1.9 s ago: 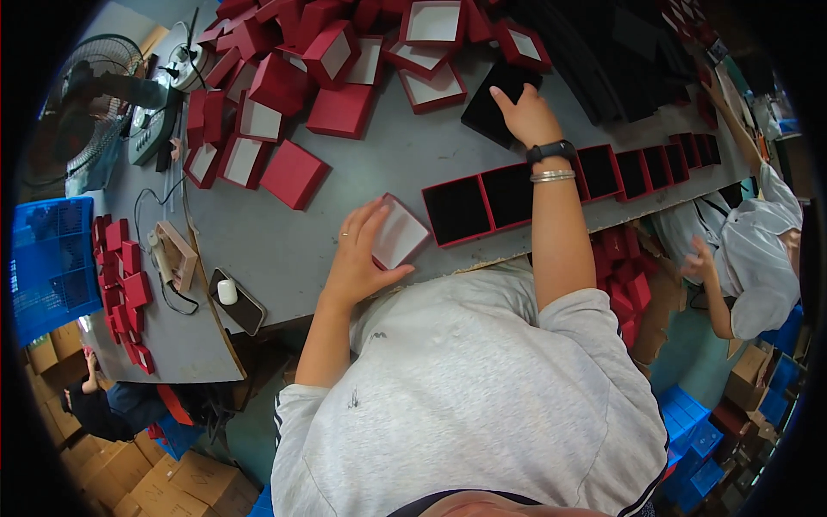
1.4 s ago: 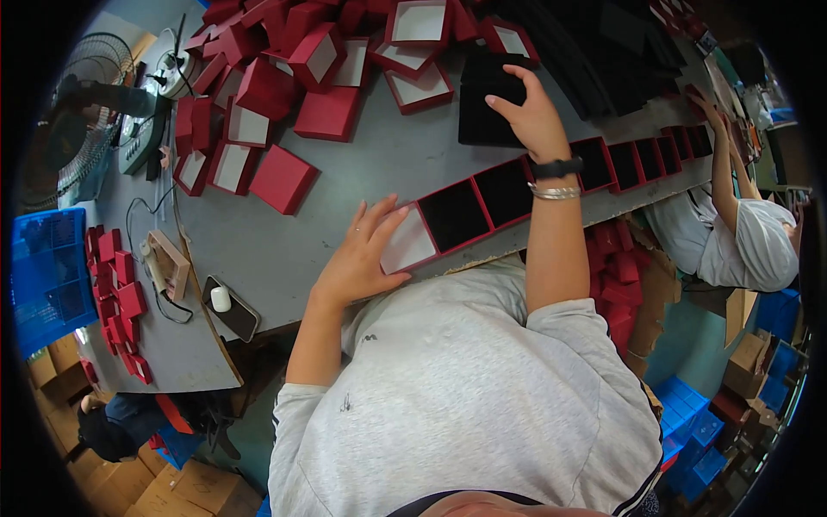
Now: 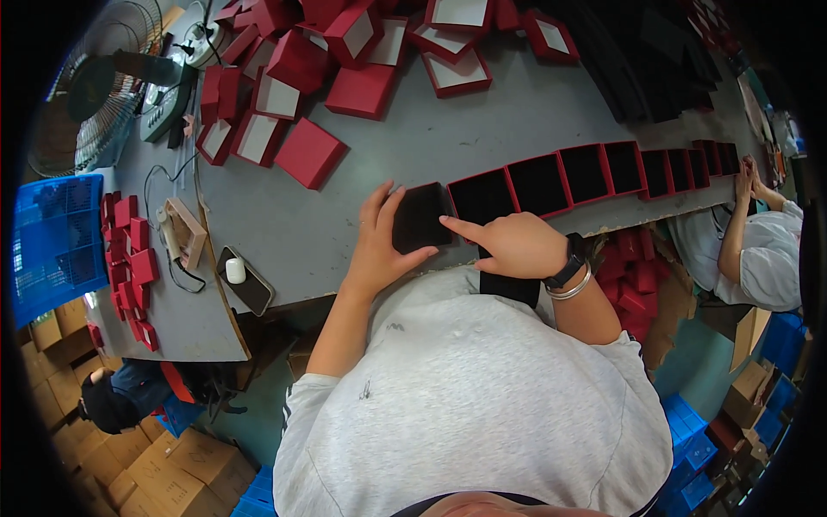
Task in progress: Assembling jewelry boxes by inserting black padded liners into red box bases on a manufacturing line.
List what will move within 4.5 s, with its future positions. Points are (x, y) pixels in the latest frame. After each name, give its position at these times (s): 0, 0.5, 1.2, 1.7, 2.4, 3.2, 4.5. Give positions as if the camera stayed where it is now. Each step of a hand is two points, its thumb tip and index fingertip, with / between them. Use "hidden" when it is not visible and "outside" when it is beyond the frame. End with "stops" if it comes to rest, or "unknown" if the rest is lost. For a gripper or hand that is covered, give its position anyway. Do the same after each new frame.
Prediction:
red box base: (421, 220) (421, 219) (421, 219) (421, 216) (419, 216) (422, 219) (457, 208)
black square foam liner: (420, 216) (421, 215) (422, 219) (422, 216) (419, 217) (420, 220) (451, 209)
left hand: (432, 251)/(402, 188) (426, 245)/(410, 190) (423, 256)/(405, 196) (425, 251)/(420, 213) (404, 257)/(408, 244) (423, 254)/(428, 210) (454, 249)/(411, 178)
right hand: (477, 266)/(443, 216) (481, 273)/(451, 235) (464, 256)/(443, 189) (462, 254)/(437, 200) (474, 254)/(447, 233) (468, 260)/(439, 243) (484, 254)/(475, 183)

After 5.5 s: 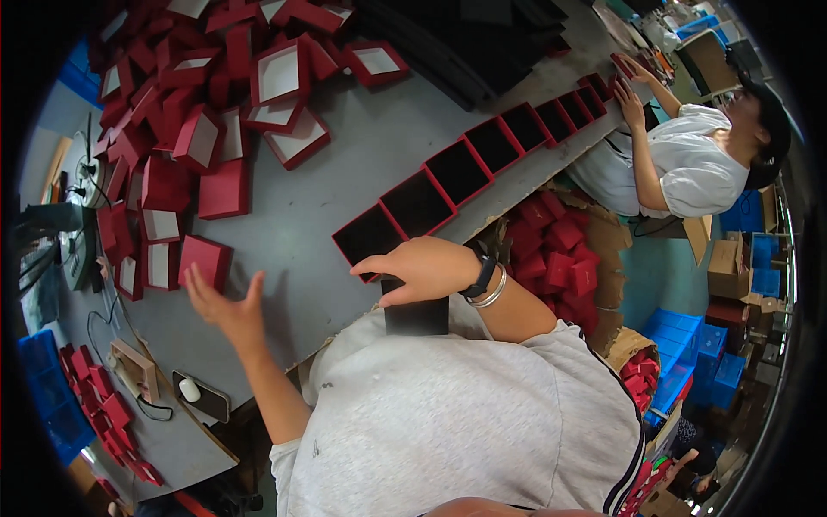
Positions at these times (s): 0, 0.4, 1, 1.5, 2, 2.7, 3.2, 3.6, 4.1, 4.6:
red box base: (368, 239) (354, 248) stops
red box base: (204, 262) (216, 252) (315, 301) (338, 308) (340, 306) (329, 318) (323, 299) (321, 296) (311, 306) (326, 301)
black square foam liner: (416, 308) (395, 292) (331, 284) (346, 316) (354, 309) (337, 320) (327, 298) (323, 292) (317, 306) (330, 302)
left hand: (265, 274)/(197, 261) (239, 270)/(193, 261) (282, 297)/(330, 277) (299, 298)/(345, 283) (314, 314)/(316, 293) (289, 314)/(295, 294) (301, 310)/(281, 284) (307, 314)/(281, 282) (277, 296)/(274, 281) (326, 298)/(289, 272)
right hand: (384, 304)/(354, 269) (394, 281)/(359, 248) (347, 274)/(328, 250) (346, 292)/(318, 276) (343, 295)/(337, 258) (349, 305)/(333, 268) (353, 303)/(337, 247) (352, 311)/(337, 249) (342, 332)/(331, 263) (340, 283)/(341, 255)

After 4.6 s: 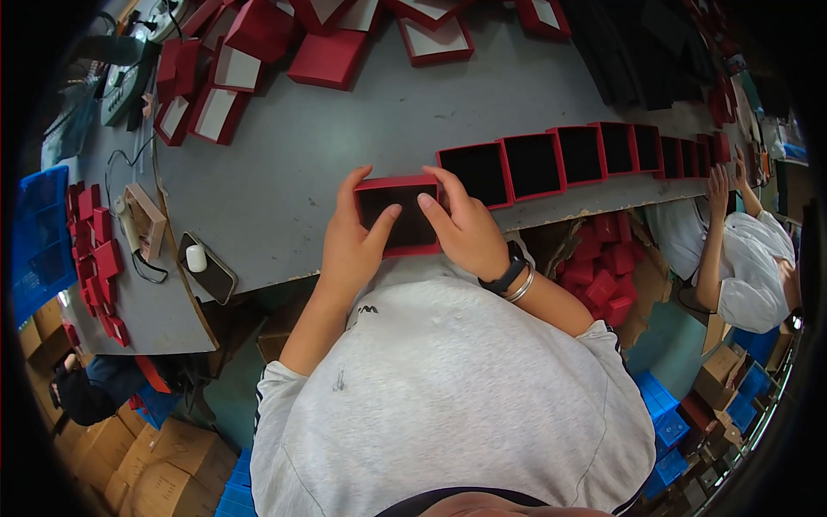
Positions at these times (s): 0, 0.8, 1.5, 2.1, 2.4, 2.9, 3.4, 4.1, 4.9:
red box base: (474, 174) (471, 176) (531, 165) (534, 173) (534, 173) (536, 172) (538, 171) (564, 174) (564, 174)
red box base: (398, 215) (407, 192) (469, 178) (460, 200) (460, 192) (469, 177) (477, 188) (484, 183) (512, 191)
red box base: (435, 39) (435, 39) (439, 37) (378, 189) (393, 218) (411, 201) (420, 202) (450, 200) (450, 200)
red box base: (326, 58) (326, 58) (324, 58) (288, 188) (295, 209) (302, 205) (309, 201) (335, 218) (384, 207)
black square foam liner: (474, 174) (471, 176) (530, 165) (534, 173) (534, 173) (535, 172) (536, 171) (561, 175) (561, 175)
black square foam liner: (398, 217) (407, 192) (469, 178) (460, 200) (460, 192) (469, 177) (477, 188) (485, 181) (512, 191)
red box base with black liner: (532, 164) (532, 163) (582, 165) (604, 168) stops
red box base with black liner: (579, 154) (579, 154) (620, 159) (634, 159) stops
red box base with black liner: (616, 147) (618, 147) (652, 153) (666, 157) stops
red box base with black liner: (646, 147) (646, 146) (672, 152) (681, 152) stops
red box base with black liner: (669, 156) (672, 157) (690, 159) (698, 159) stops
red box base: outside outside outside (491, 24) (505, 61) stops
left hand: (396, 212)/(366, 168) (409, 194)/(371, 157) (426, 82)/(420, 49) (367, 227)/(359, 220) (378, 256)/(370, 245) (394, 241)/(385, 233) (401, 244)/(395, 229) (307, 220)/(297, 170) (378, 221)/(329, 181)
right hand: (420, 203)/(428, 174) (448, 230)/(444, 174) (493, 215)/(500, 193) (455, 211)/(458, 171) (460, 192)/(468, 161) (471, 218)/(490, 190) (491, 227)/(488, 202) (446, 234)/(453, 225) (619, 88)/(668, 76)

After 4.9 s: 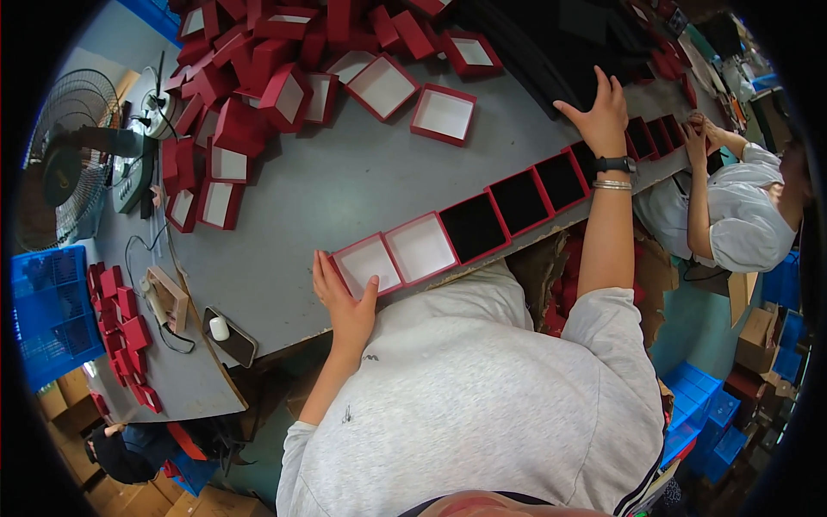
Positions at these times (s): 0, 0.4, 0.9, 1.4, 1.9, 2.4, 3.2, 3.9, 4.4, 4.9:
red box base: (366, 266) (349, 268) stops
long black foam strip: hidden hidden hidden (560, 36) (385, 229) (331, 210) (316, 208) (311, 213) stops
black square foam liner: hidden hidden hidden hidden hidden hidden (413, 204) (415, 253) (420, 251) (420, 247)
left hand: (370, 279)/(322, 251) (341, 274)/(309, 255) (335, 276)/(315, 263) (329, 279)/(312, 265) (274, 271)/(299, 237) (259, 263)/(247, 242) (298, 253)/(253, 232) (419, 288)/(391, 222) (427, 287)/(404, 227) (420, 277)/(402, 226)
right hand: (559, 99)/(600, 68) (539, 79)/(563, 46) (539, 48)/(553, 34) (566, 46)/(575, 30) (454, 204)/(428, 196) (425, 169)/(392, 130) (449, 217)/(414, 182) (434, 286)/(430, 241) (442, 277)/(438, 244) (444, 267)/(439, 250)

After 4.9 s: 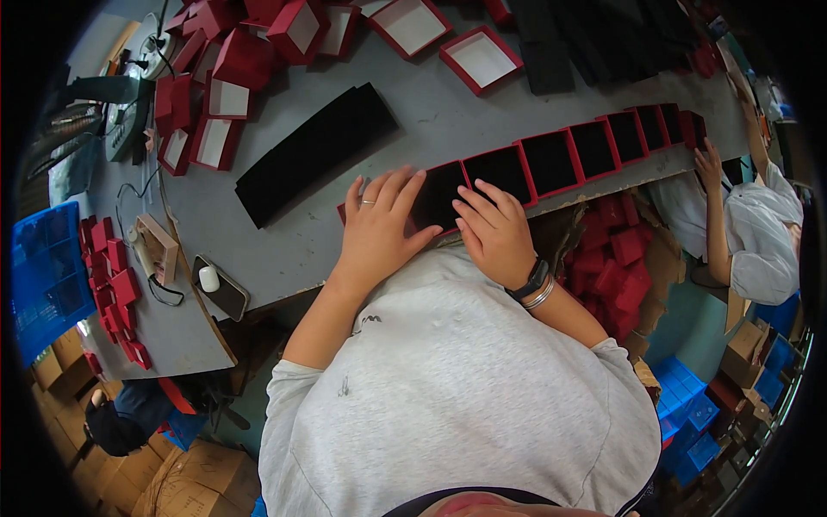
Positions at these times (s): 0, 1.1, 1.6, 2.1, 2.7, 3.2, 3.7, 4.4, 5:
red box base: (550, 163) (550, 163) (637, 144) (641, 139) stops
red box base: (499, 176) (499, 176) (604, 146) stops
red box base: (439, 199) (483, 182) (555, 156) (568, 154) stops
red box base: (344, 212) (344, 212) (344, 212) (344, 212) (440, 197) stops
black square foam liner: (550, 163) (550, 163) (637, 144) (641, 139) stops
black square foam liner: (499, 176) (499, 176) (604, 146) stops
long black foam strip: (317, 154) (317, 154) (317, 154) (328, 156) (338, 155) (319, 167) stops
black square foam liner: (439, 198) (483, 182) (557, 156) (569, 154) stops
black square foam liner: hidden hidden hidden hidden (313, 146) (339, 151) (422, 161) (420, 172) (472, 181)
black square foam liner: hidden hidden hidden hidden (306, 186) (312, 181) (337, 183) (341, 193) (298, 214)
red box base with black liner: (593, 149) (593, 149) (663, 137) stops
red box base with black liner: (627, 137) (627, 137) (683, 130) stops
red box base with black liner: (651, 128) (651, 128) (697, 124) stops
red box base with black liner: (671, 123) (671, 123) (708, 121) (715, 121) (715, 121) hidden hidden hidden hidden
left hand: (433, 231)/(420, 173) (482, 221)/(472, 163) (347, 162)/(298, 122) (319, 188)/(283, 146) (317, 196)/(284, 153) (325, 201)/(286, 150) (364, 216)/(278, 163) (346, 204)/(323, 172) (291, 210)/(269, 191)
right hand: (462, 223)/(458, 203) (495, 206)/(493, 171) (577, 175)/(570, 144) (450, 224)/(447, 192) (408, 224)/(405, 172) (332, 202)/(357, 115) (434, 170)/(438, 123) (438, 181)/(435, 137) (492, 183)/(512, 134)

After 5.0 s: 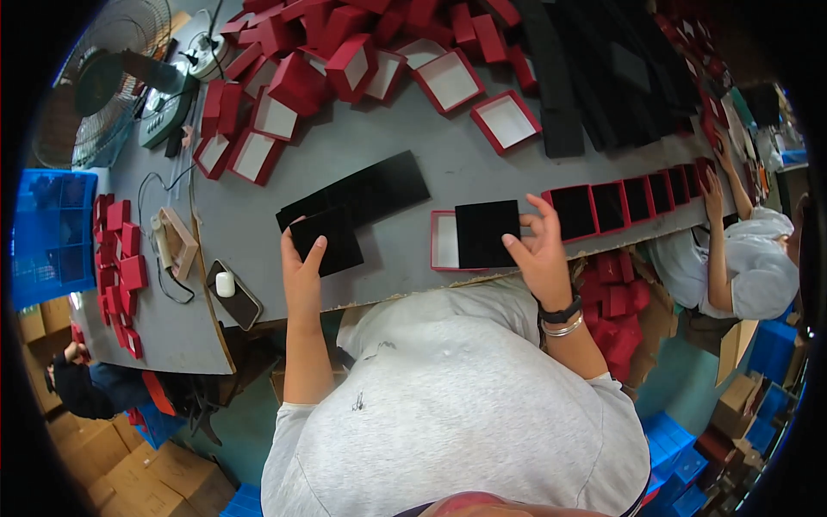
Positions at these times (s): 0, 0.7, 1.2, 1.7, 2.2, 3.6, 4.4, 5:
red box base: (637, 199) (637, 199) (637, 199) (637, 199) (637, 199) (637, 199) (637, 199) (663, 194)
red box base: (609, 206) (609, 206) (609, 206) (609, 206) (609, 206) (609, 206) (609, 206) (641, 199)
red box base: (571, 212) (571, 212) (571, 212) (571, 212) (571, 212) (571, 212) (571, 212) (610, 199)
red box base: (452, 240) (469, 242) (448, 238) (456, 230) (451, 228) (470, 229) (490, 233) (563, 216)
black square foam liner: (637, 199) (637, 199) (637, 199) (637, 199) (637, 199) (637, 199) (637, 199) (663, 194)
black square foam liner: (609, 206) (609, 206) (609, 206) (609, 206) (609, 206) (609, 206) (609, 206) (641, 199)
black square foam liner: (571, 212) (571, 212) (571, 212) (571, 212) (571, 212) (571, 212) (571, 212) (610, 199)
black square foam liner: (487, 234) (470, 239) (451, 238) (458, 230) (453, 229) (472, 228) (491, 233) (562, 216)
black square foam liner: (327, 242) (412, 244) hidden hidden hidden (454, 244) stops
red box base with black liner: (660, 191) (660, 191) (660, 191) (660, 191) (660, 191) (660, 191) (660, 191) (681, 189)
left hand: (321, 237)/(302, 216) (396, 246)/(369, 212) (448, 269)/(444, 204) (448, 260)/(435, 199) (441, 261)/(434, 201) (453, 264)/(442, 198) (442, 278)/(438, 206) (385, 266)/(363, 208)
right hand: (505, 237)/(526, 195) (479, 242)/(499, 210) (455, 245)/(479, 212) (433, 271)/(443, 226) (442, 271)/(437, 229) (455, 269)/(466, 258) (478, 271)/(493, 227) (556, 235)/(570, 212)

